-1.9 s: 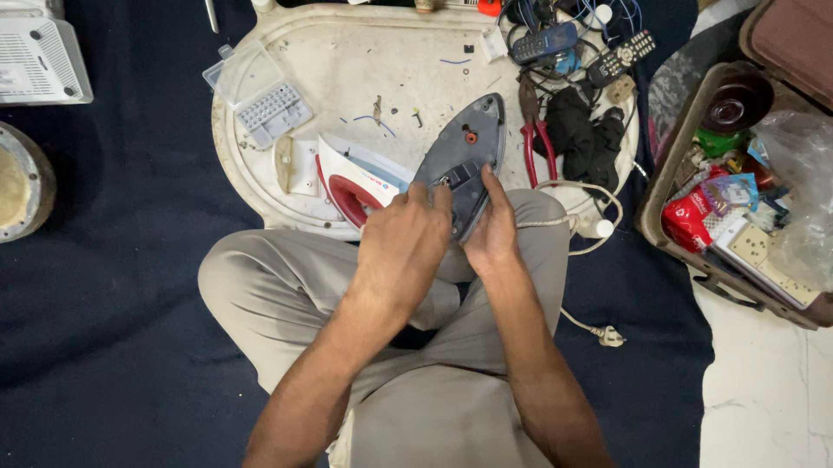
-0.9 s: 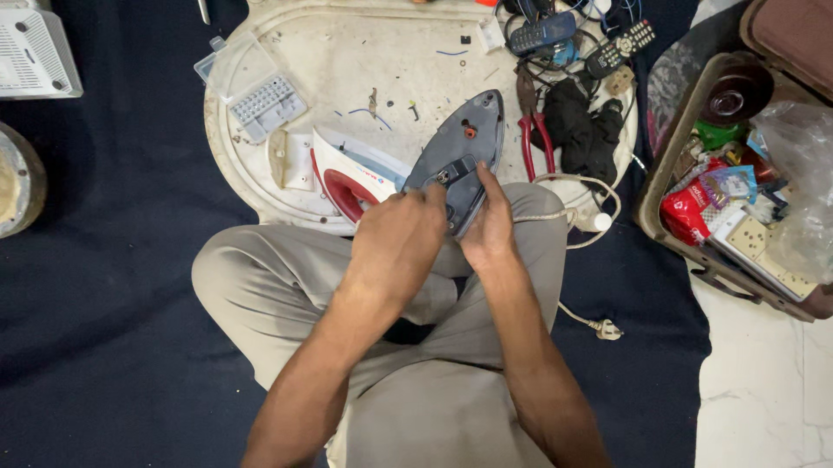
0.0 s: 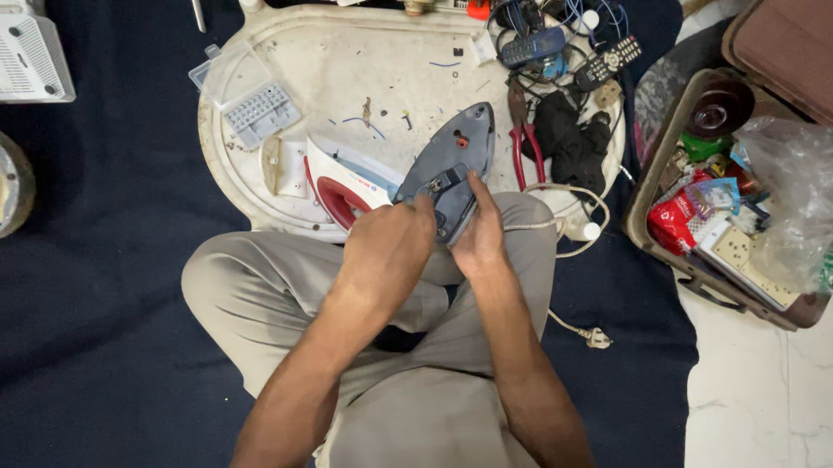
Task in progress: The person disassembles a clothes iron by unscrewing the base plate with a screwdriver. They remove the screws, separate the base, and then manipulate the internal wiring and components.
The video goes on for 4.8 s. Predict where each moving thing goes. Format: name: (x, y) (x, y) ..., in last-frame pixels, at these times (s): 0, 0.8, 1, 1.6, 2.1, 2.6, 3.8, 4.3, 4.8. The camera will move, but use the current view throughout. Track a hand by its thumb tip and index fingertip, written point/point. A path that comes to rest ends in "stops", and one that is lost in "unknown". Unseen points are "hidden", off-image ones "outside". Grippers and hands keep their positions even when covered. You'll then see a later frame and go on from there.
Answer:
green-handled screwdriver: hidden hidden hidden hidden hidden hidden (451, 232) (446, 232) (417, 193)
left hand: (413, 224)/(413, 219) (408, 231)/(411, 217) (430, 229)/(416, 221) (415, 226)/(416, 217) (415, 230)/(413, 229) (423, 235)/(406, 228) (438, 242)/(440, 224) (441, 242)/(432, 222) (426, 205)/(421, 207)

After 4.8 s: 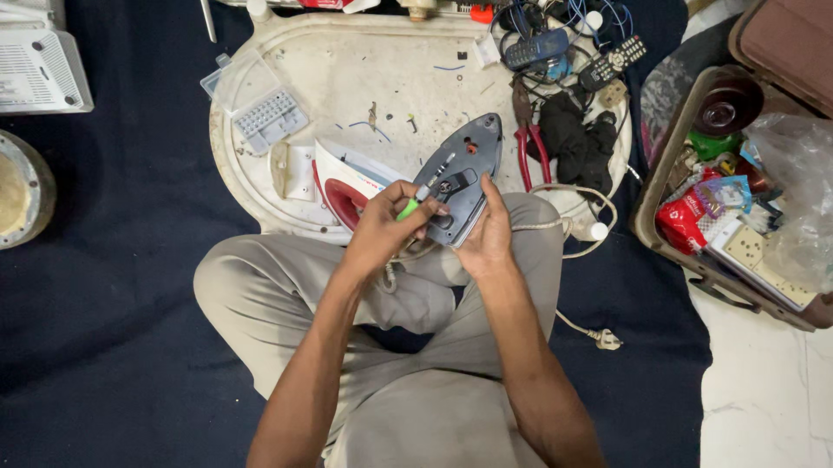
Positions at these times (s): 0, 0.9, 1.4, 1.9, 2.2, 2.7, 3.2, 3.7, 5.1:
dark grey plastic iron base cover: (459, 175) (452, 182) (455, 187) (467, 180) (467, 175) (443, 147) (450, 149) (456, 140) (410, 157)
metal iron soleplate with red sealant and wiring: hidden hidden hidden hidden hidden (483, 170) (486, 163) (490, 177) (472, 183)
green-handled screwdriver: (423, 191) (402, 122) (417, 120) (450, 161) (456, 162) (414, 151) (446, 149) hidden (398, 180)
left hand: (432, 204)/(427, 205) (404, 132)/(396, 132) (417, 140)/(410, 129) (479, 223)/(442, 156) (481, 220)/(444, 157) (473, 198)/(416, 155) (474, 203)/(435, 160) (481, 185)/(435, 131) (443, 224)/(386, 184)
right hand: (487, 174)/(452, 177) (482, 182)/(456, 176) (495, 181)/(464, 171) (497, 181)/(463, 170) (493, 182)/(464, 172) (495, 170)/(467, 170) (495, 181)/(463, 173) (510, 183)/(471, 167) (463, 214)/(467, 191)

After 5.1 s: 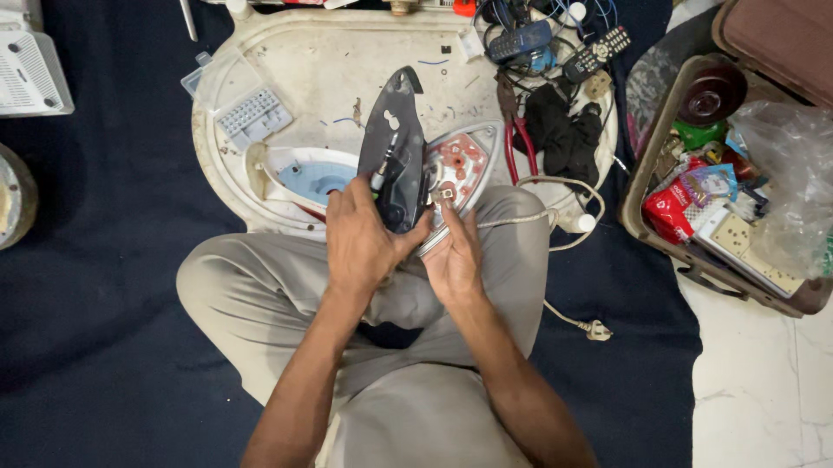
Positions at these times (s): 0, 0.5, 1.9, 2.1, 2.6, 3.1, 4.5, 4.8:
dark grey plastic iron base cover: (393, 149) (400, 147) (306, 194) (312, 218) (337, 255) (341, 237) stops
metal iron soleplate with red sealant and wiring: (457, 175) (476, 198) (459, 166) (460, 159) (451, 152) (462, 151) (464, 155) (460, 160)
green-handled screwdriver: (381, 173) (400, 195) (375, 204) (367, 216) (387, 243) (399, 246) stops
left hand: (428, 217)/(370, 177) (419, 202)/(377, 163) (376, 215)/(372, 196) (376, 226)/(369, 215) (394, 255)/(382, 222) (399, 266)/(391, 235) stops
right hand: (448, 207)/(453, 184) (466, 213)/(489, 184) (463, 189)/(459, 164) (469, 184)/(464, 166) (472, 173)/(455, 157) (478, 171)/(462, 158) (482, 175)/(458, 158) (480, 179)/(454, 161)

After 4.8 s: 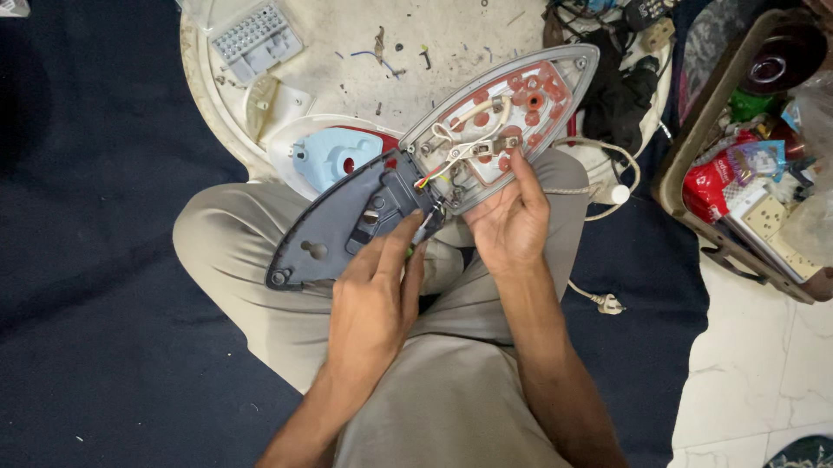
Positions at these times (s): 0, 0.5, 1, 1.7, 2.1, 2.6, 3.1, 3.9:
green-handled screwdriver: (422, 230) (422, 223) (433, 215) (443, 221) (427, 217) (442, 212) (430, 206) (431, 204)
left hand: (418, 254)/(414, 213) (417, 248)/(411, 208) (426, 243)/(422, 208) (430, 251)/(432, 214) (422, 244)/(417, 211) (430, 250)/(434, 214) (418, 243)/(419, 204) (422, 237)/(420, 205)
right hand: (518, 154)/(488, 127) (508, 161)/(490, 146) (481, 175)/(491, 143) (466, 179)/(485, 150) (469, 177)/(493, 148) (454, 177)/(488, 139) (458, 175)/(497, 138) (457, 179)/(495, 143)

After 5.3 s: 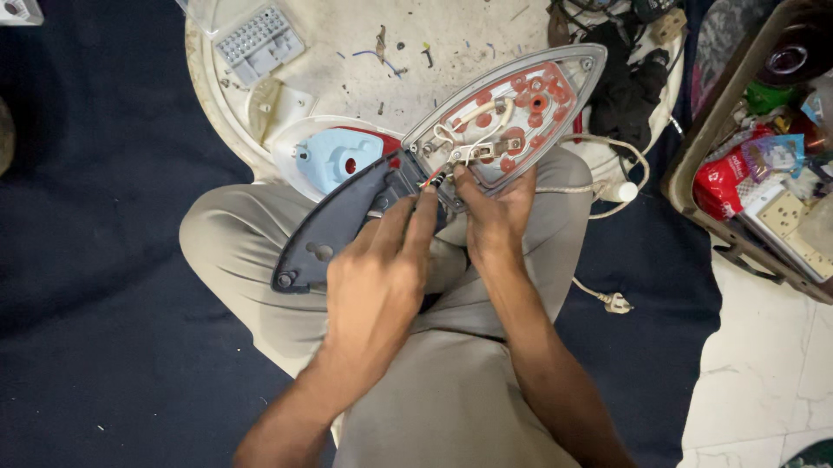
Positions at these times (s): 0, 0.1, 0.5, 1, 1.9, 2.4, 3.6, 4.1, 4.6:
dark grey plastic iron base cover: (345, 221) (344, 219) (333, 207) (309, 196) (303, 186) (297, 196) (287, 197) stops
metal iron soleplate with red sealant and wiring: (502, 121) (503, 121) (504, 112) (492, 112) (490, 111) (486, 108) (485, 109) (487, 106) (493, 109)
left hand: (415, 248)/(425, 191) (423, 248)/(430, 190) (430, 225)/(431, 192) (408, 194)/(404, 175) (412, 188)/(412, 166) (416, 171)/(415, 152) (407, 155)/(409, 135) (410, 144)/(411, 131) (419, 147)/(429, 120)
right hand: (457, 172)/(499, 134) (458, 172)/(500, 134) (456, 169)/(501, 130) (441, 163)/(489, 122) (442, 158)/(484, 125) (437, 152)/(481, 119) (436, 145)/(468, 112) (435, 147)/(474, 111) (438, 143)/(474, 106)

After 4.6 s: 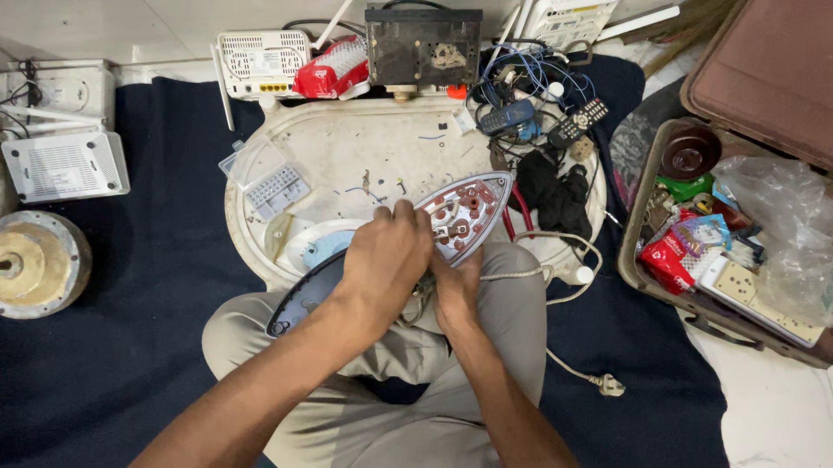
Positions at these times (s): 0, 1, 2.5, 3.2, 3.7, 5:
dark grey plastic iron base cover: (312, 294) (314, 287) (312, 286) (311, 286) (367, 282) (322, 293)
green-handled screwdriver: hidden hidden hidden hidden (373, 242) (397, 235)
left hand: (404, 245)/(409, 226) (411, 239)/(416, 217) (407, 249)/(410, 244) (398, 251)/(395, 247) (379, 251)/(371, 238) (406, 245)/(398, 235)

